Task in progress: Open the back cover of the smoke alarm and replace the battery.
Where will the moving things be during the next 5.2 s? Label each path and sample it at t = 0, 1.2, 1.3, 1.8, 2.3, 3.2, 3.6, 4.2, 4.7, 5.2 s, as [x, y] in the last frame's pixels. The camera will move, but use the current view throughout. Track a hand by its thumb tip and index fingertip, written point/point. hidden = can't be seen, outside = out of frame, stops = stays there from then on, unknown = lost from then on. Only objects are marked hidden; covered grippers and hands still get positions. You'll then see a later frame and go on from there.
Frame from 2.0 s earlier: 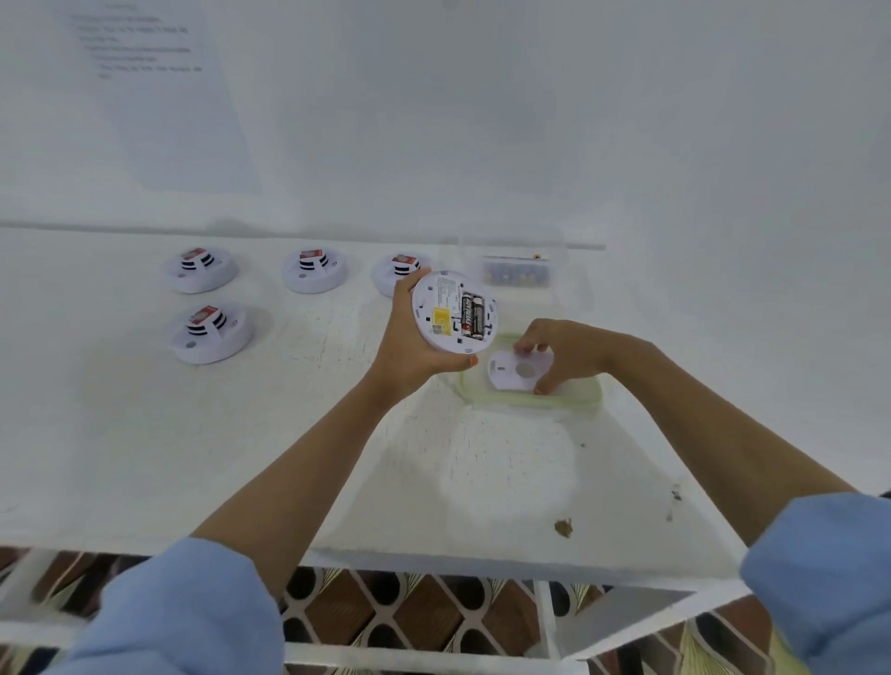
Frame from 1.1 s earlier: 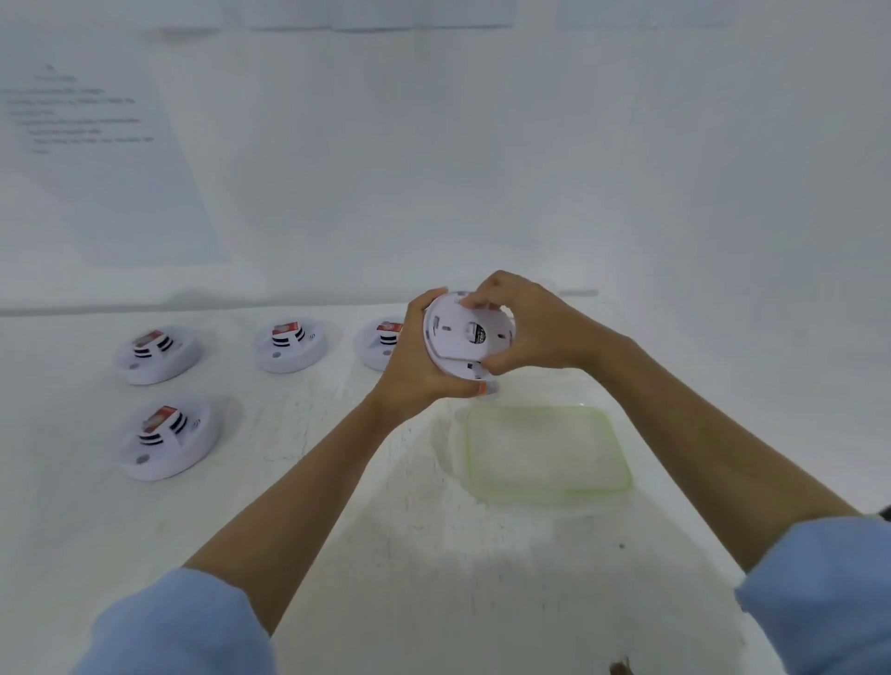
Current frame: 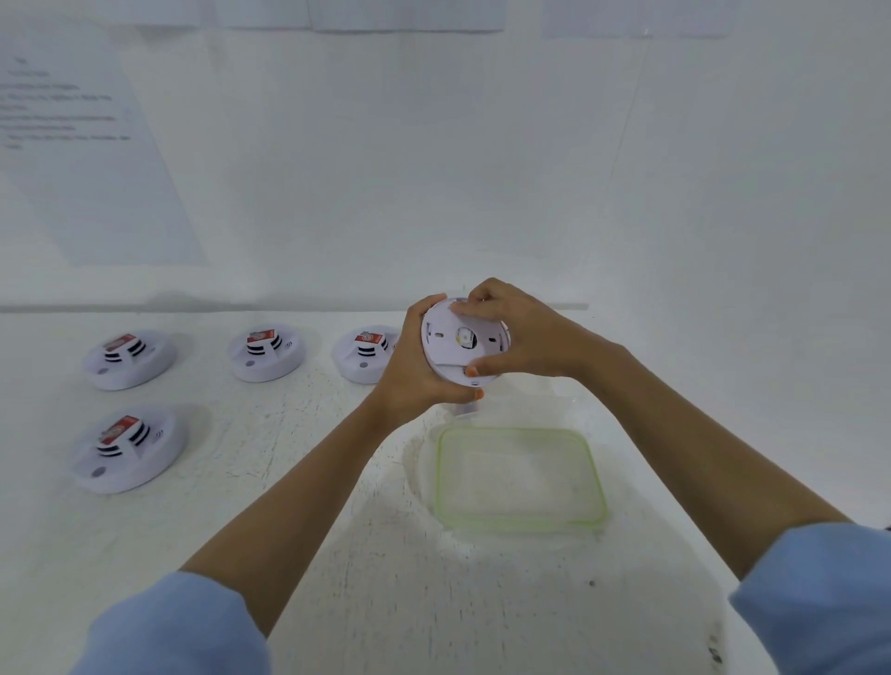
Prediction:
white round smoke alarm: [464, 342] [459, 340] [458, 340] [459, 335] [441, 342] [302, 428] [294, 431] [299, 432] [296, 434] [287, 439]
left hand: [483, 394]/[447, 306] [483, 387]/[443, 306] [482, 385]/[442, 304] [483, 385]/[441, 299] [460, 374]/[436, 290] [295, 457]/[288, 386] [287, 457]/[279, 388] [288, 450]/[284, 392] [287, 453]/[281, 394] [273, 454]/[274, 400]
right hand: [464, 369]/[446, 307] [456, 361]/[445, 315] [453, 360]/[444, 311] [455, 357]/[450, 294] [440, 332]/[440, 317] [284, 459]/[321, 389] [277, 463]/[314, 398] [292, 465]/[323, 400] [286, 463]/[323, 395] [302, 461]/[301, 407]

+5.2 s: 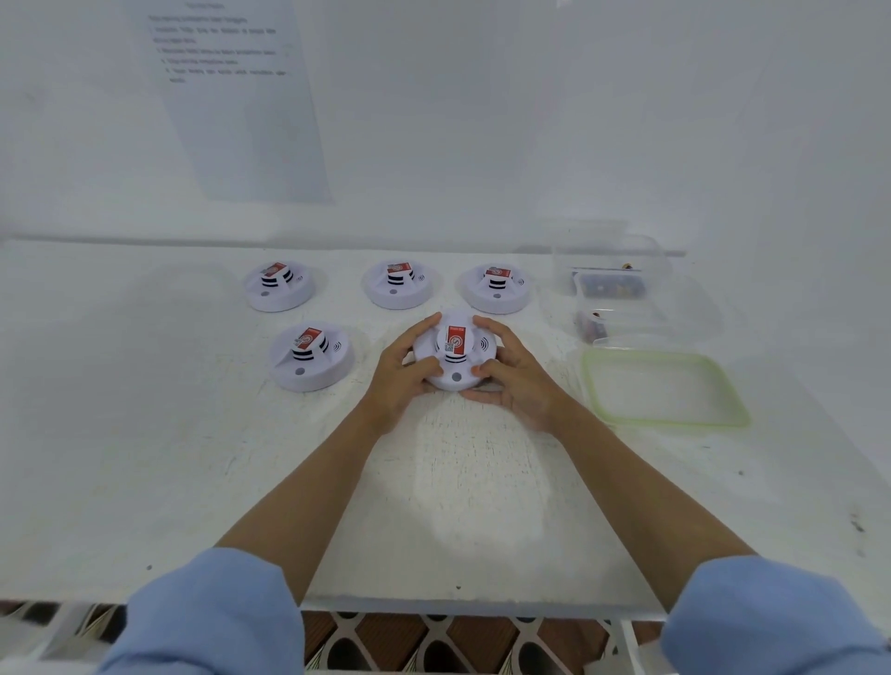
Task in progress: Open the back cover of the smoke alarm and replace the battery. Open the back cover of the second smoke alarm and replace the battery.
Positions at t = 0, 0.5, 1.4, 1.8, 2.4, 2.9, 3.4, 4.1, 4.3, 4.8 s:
left hand: [442, 363]/[441, 317] [442, 366]/[440, 319] [440, 371]/[441, 322] [436, 370]/[440, 322] [437, 373]/[442, 324] [443, 366]/[439, 318] [443, 356]/[435, 318] [442, 336]/[438, 306] [454, 308]/[450, 273] [490, 310]/[476, 252]
right hand: [470, 370]/[467, 323] [469, 370]/[468, 325] [469, 376]/[468, 328] [468, 376]/[469, 328] [470, 378]/[469, 330] [466, 374]/[467, 328] [466, 369]/[470, 326] [472, 344]/[480, 309] [489, 301]/[499, 271] [486, 319]/[516, 275]

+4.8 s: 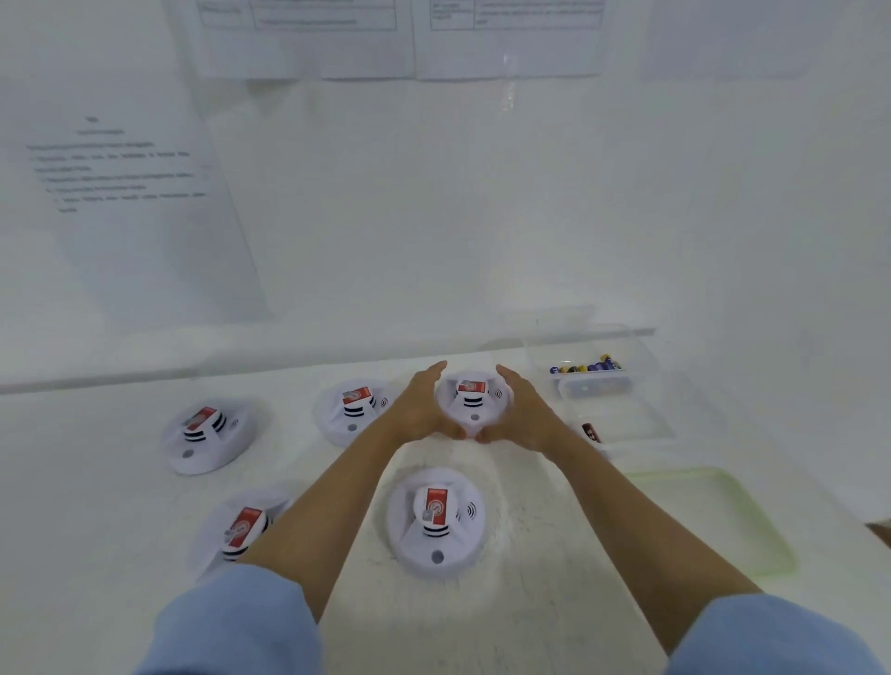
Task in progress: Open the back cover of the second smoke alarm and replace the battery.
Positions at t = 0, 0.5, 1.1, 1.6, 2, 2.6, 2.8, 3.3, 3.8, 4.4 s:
white round smoke alarm: [473, 398] [472, 400] [530, 354] [632, 358] [617, 342] [633, 351] [634, 354] [636, 355] [629, 357] [626, 365]
left hand: [469, 434]/[444, 362] [468, 439]/[451, 372] [529, 396]/[502, 322] [645, 408]/[587, 320] [655, 399]/[600, 322] [660, 408]/[605, 313] [660, 412]/[613, 317] [672, 405]/[611, 318] [659, 404]/[602, 320] [657, 414]/[609, 328]
right hand: [467, 449]/[492, 384] [478, 437]/[487, 383] [545, 400]/[544, 322] [655, 394]/[635, 323] [648, 337]/[615, 348] [645, 347]/[639, 320] [645, 351]/[635, 323] [647, 354]/[637, 323] [642, 389]/[618, 324] [642, 400]/[618, 338]

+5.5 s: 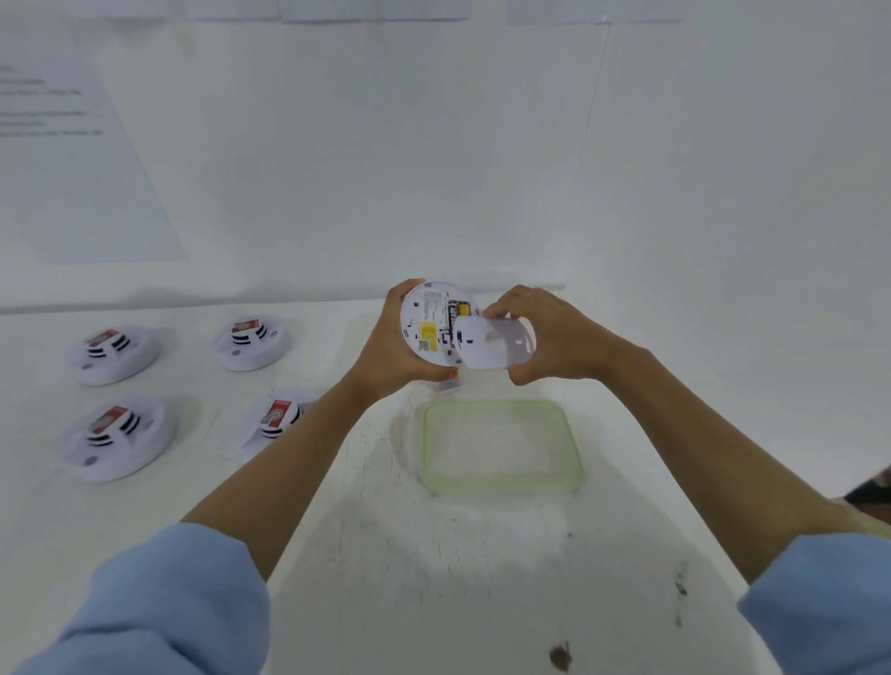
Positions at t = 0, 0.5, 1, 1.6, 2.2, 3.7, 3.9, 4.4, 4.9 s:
white round smoke alarm: [440, 323] [425, 356] [444, 350] [441, 323] [439, 312] [435, 304] [417, 300] [424, 303] [432, 301]
white plastic back cover: [494, 342] [501, 444] [506, 454] stops
black AA battery: [454, 315] [440, 357] [463, 352] [455, 324] [455, 310] [457, 305] [475, 318] [463, 364] [463, 367]
blue and yellow AA battery: [465, 309] [452, 354] [475, 350] [466, 320] [464, 312] hidden [439, 298] [445, 302] [455, 302]
left hand: [454, 378]/[427, 295] [447, 419]/[407, 327] [460, 416]/[427, 312] [451, 378]/[434, 292] [452, 362]/[430, 284] [446, 355]/[423, 276] [432, 347]/[405, 271] [438, 351]/[412, 273] [446, 352]/[420, 272]
right hand: [510, 379]/[487, 320] [522, 469]/[491, 417] [467, 380]/[451, 325] [457, 340]/[447, 303] [461, 323]/[446, 290] [458, 333]/[453, 291] [472, 348]/[474, 309] [469, 370]/[465, 361] [452, 287]/[453, 283]

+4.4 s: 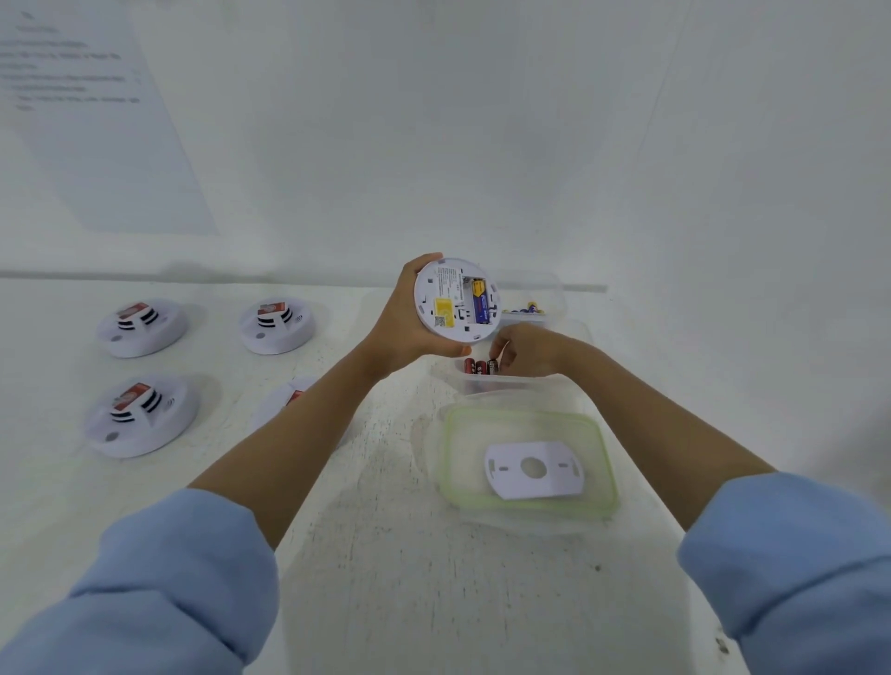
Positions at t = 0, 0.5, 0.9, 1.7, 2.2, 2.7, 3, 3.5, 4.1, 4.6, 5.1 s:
white round smoke alarm: [457, 299] [466, 298] [468, 302] [468, 298] [453, 291] [443, 275] [448, 270] [448, 268] [453, 271] [457, 288] [460, 280]
blue and yellow AA battery: [480, 301] [491, 301] [492, 305] [520, 271] [511, 325] [504, 370] stops
blue and yellow AA battery: hidden hidden hidden hidden hidden hidden hidden hidden [475, 268] [472, 286] [472, 278]
left hand: [468, 352]/[447, 266] [477, 354]/[455, 266] [479, 357]/[458, 268] [477, 354]/[454, 267] [466, 345]/[437, 260] [457, 325]/[426, 250] [460, 315]/[431, 247] [460, 313]/[430, 247] [464, 325]/[435, 246] [469, 342]/[442, 259] [472, 335]/[448, 255]
right hand: [498, 372]/[494, 361] [489, 284]/[490, 280] [477, 301]/[494, 285] [516, 265]/[525, 252] [503, 370]/[511, 361] [495, 299]/[497, 285] [477, 317]/[477, 305] [472, 314]/[468, 305] [476, 268]/[473, 264] [472, 304]/[466, 277] [476, 290]/[479, 268]

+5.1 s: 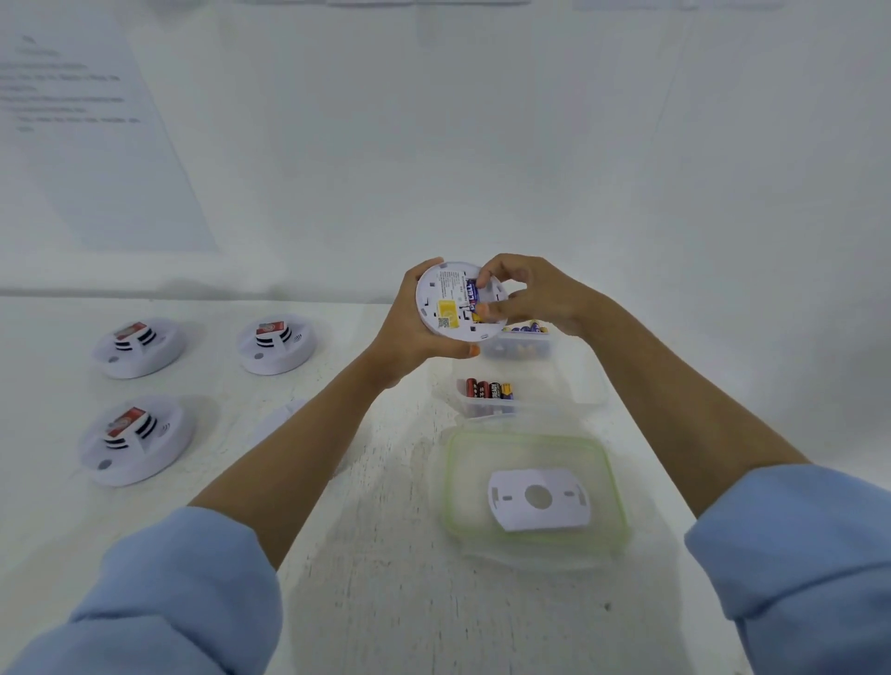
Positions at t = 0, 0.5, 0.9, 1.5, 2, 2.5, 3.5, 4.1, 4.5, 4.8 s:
white round smoke alarm: [461, 301] [447, 292] [445, 295] [451, 300] [456, 317] [453, 408] [459, 404] [467, 362] [469, 352] [470, 348]
white plastic back cover: [539, 498] [539, 498] [539, 498] [539, 498] [539, 498] [539, 498] [490, 391] [478, 355] [475, 350] [476, 346]
blue and yellow AA battery: [473, 299] [458, 291] [455, 293] [463, 299] [469, 314] [466, 408] [465, 427] hidden hidden hidden
blue and yellow AA battery: hidden hidden hidden [477, 296] [483, 314] [481, 409] [481, 430] hidden hidden hidden
left hand: [473, 358]/[448, 274] [460, 338]/[436, 266] [456, 339]/[432, 270] [462, 355]/[434, 273] [472, 381]/[439, 286] [457, 481]/[442, 367] [468, 482]/[450, 360] [486, 427]/[463, 319] [478, 418]/[464, 311] [479, 413]/[461, 310]
right hand: [478, 312]/[480, 290] [474, 331]/[478, 325] [477, 322]/[476, 313] [466, 285]/[473, 270] [482, 302]/[471, 302] [514, 439]/[506, 383] [488, 435]/[480, 354] [475, 397]/[460, 326] [468, 388]/[452, 318] [467, 380]/[450, 322]

